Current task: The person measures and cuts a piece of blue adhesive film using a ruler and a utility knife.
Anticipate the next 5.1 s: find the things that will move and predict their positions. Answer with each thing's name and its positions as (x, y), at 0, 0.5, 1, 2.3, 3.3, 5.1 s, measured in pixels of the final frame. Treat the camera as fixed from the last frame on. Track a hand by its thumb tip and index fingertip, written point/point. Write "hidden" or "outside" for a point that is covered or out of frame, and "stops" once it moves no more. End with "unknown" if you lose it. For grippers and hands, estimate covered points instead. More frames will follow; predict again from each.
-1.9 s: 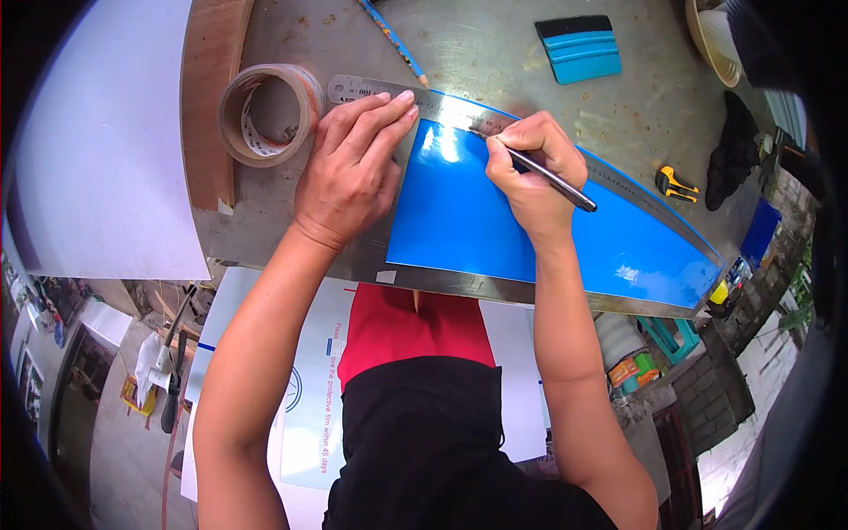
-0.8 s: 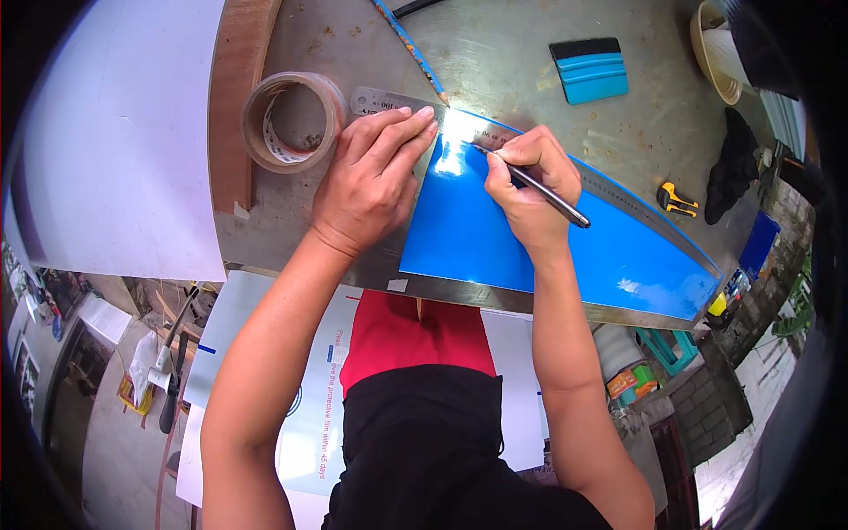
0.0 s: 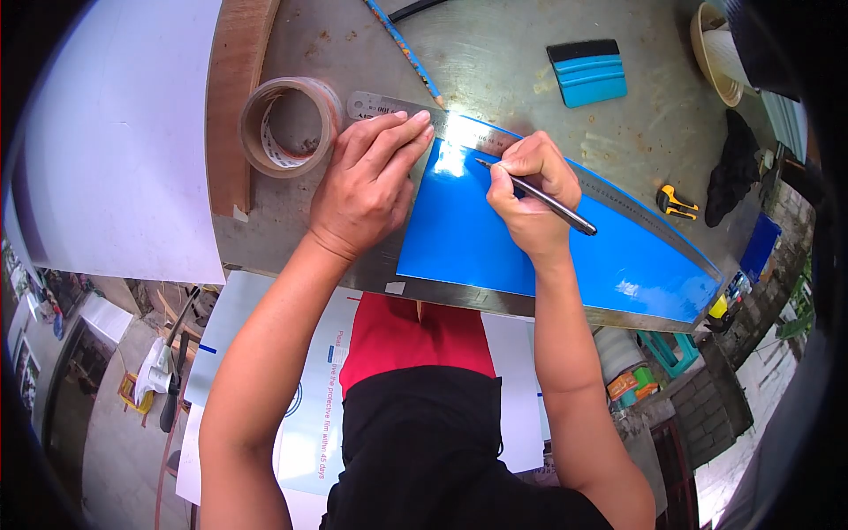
black pen: (541, 197) (532, 191) hidden (526, 190) (530, 187) (511, 185)
long steel ruler: (607, 193) (604, 192) (603, 191) hidden (599, 191) (588, 183)

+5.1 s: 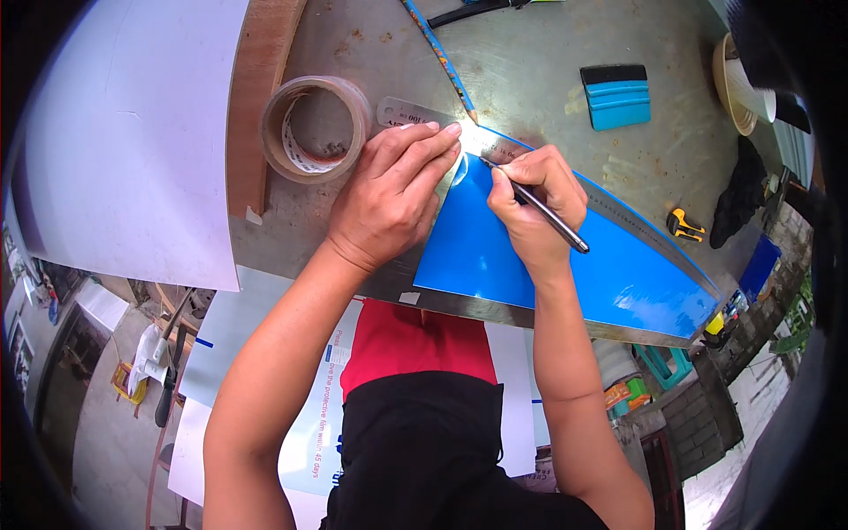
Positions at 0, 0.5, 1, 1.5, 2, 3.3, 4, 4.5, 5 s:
black pen: (538, 205) (537, 205) (537, 205) (537, 204) (581, 201) hidden (439, 499) (425, 501) hidden
long steel ruler: (612, 209) (612, 209) (611, 209) (625, 218) (639, 227) hidden hidden hidden hidden

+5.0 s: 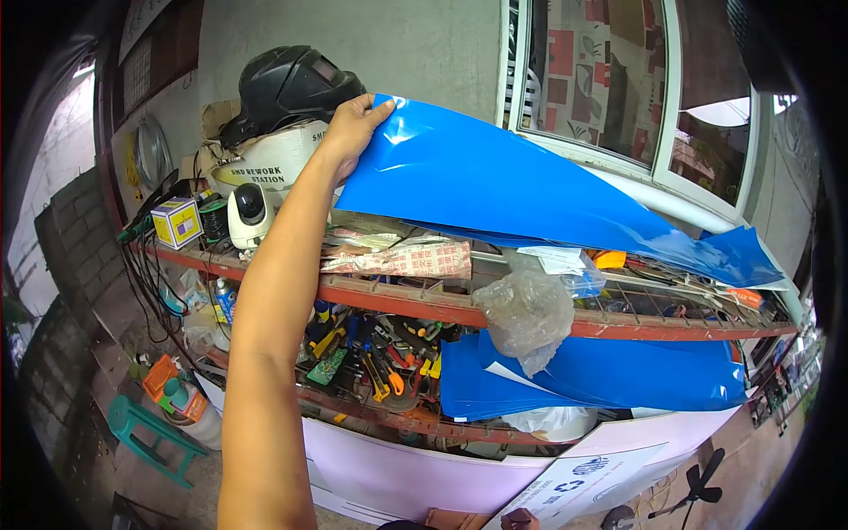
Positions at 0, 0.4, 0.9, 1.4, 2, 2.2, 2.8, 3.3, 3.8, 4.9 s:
black pen: hidden hidden hidden (588, 472) (708, 294) (708, 269) (757, 305) hidden hidden hidden
blue adhesive film sheet: (523, 188) (514, 181) (514, 172) (513, 165) (517, 166) (513, 169) (520, 176) (690, 237) (701, 268) (661, 440)
left hand: (395, 101)/(398, 109) (388, 95)/(390, 102) (380, 79)/(379, 85) (370, 72)/(368, 77) (362, 70)/(363, 73) (340, 68)/(342, 67) (164, 146)/(176, 136) (160, 190)/(173, 195) (145, 118)/(146, 114) (294, 205)/(285, 195)
right hand: (504, 518)/(506, 521) (500, 512)/(503, 514) (506, 502)/(508, 503) (566, 456)/(565, 464) (686, 298)/(674, 290) (688, 278)/(678, 275) (748, 287)/(740, 270) unknown

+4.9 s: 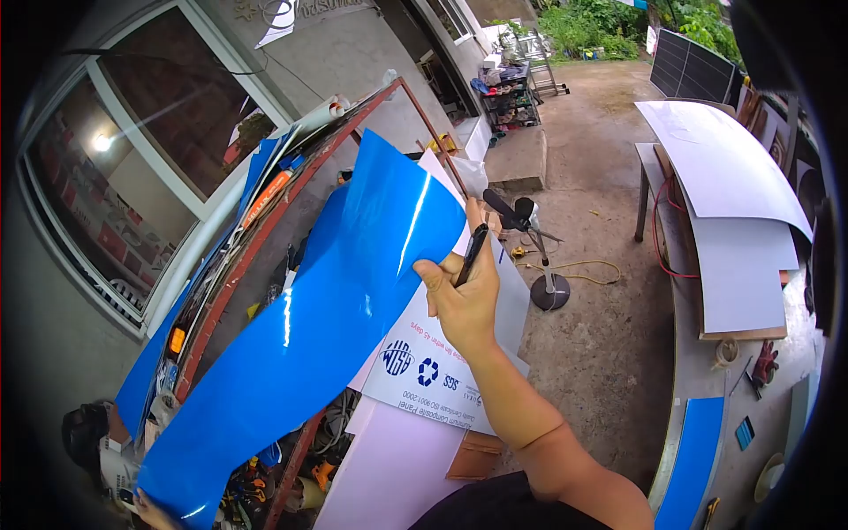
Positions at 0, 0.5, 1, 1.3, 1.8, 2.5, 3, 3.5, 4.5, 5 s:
black pen: (470, 257) (474, 285) (497, 268) (514, 272) (666, 440) outside hidden outside outside outside
long steel ruler: (670, 450) (670, 450) (670, 450) (670, 450) (670, 450) (670, 450) (670, 450) outside hidden hidden
blue adhesive film sheet: (302, 338) (335, 370) (351, 371) (360, 363) (526, 403) (645, 529) outside (631, 523) stops
left hand: (130, 478)/(129, 480) (173, 481)/(173, 481) (180, 473)/(184, 474) (193, 464)/(197, 463) (353, 370)/(350, 366) (696, 372)/(692, 363) (730, 391)/(728, 384) (713, 386)/(711, 381) (713, 388)/(710, 385) (713, 409)/(711, 405)
right hand: (416, 261)/(470, 205) (427, 286)/(438, 271) (460, 265)/(478, 287) (482, 268)/(496, 288) (658, 431)/(652, 438) outside unknown

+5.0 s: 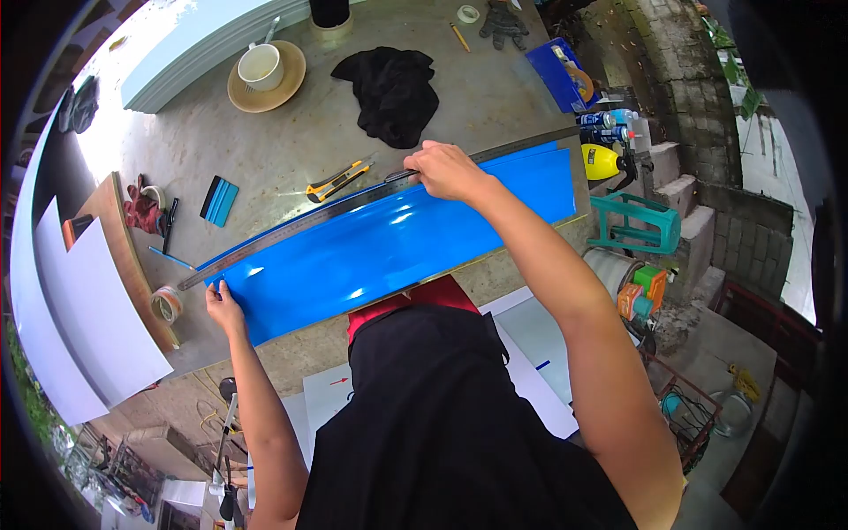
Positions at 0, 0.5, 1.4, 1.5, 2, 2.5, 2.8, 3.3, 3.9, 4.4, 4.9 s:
black pen: (403, 175) (534, 274) (564, 261) (564, 253) (559, 243) (574, 236) (533, 186) (523, 187) stops
long steel ruler: (364, 197) (483, 275) (552, 212) (551, 204) (547, 193) (551, 194) (551, 194) (551, 194) (536, 207) stops
blue adhesive film sheet: (384, 246) (411, 212) (462, 213) (451, 206) stops
yellow and black utility knife: (339, 180) (339, 180) (339, 180) (339, 180) (353, 166) (487, 162) (573, 200) (587, 214) (580, 236) (579, 241) (576, 247)
left hand: (220, 280)/(218, 280) (228, 290)/(214, 296) (538, 197)/(539, 180) (483, 187)/(479, 171) (352, 171)/(347, 155) (488, 142)/(477, 131) (571, 188)/(561, 170) (592, 201)/(583, 191) (535, 184)/(540, 176) (559, 200)/(559, 168) (555, 200)/(556, 169)
right hand: (416, 178)/(419, 174) (545, 281)/(542, 271) (572, 259)/(569, 256) (572, 252)/(569, 249) (564, 236)/(562, 236) (580, 229)/(581, 223) (564, 198)/(565, 179) (583, 223)/(577, 209) (575, 237)/(576, 238) (571, 243)/(570, 238) (569, 248)/(568, 243)

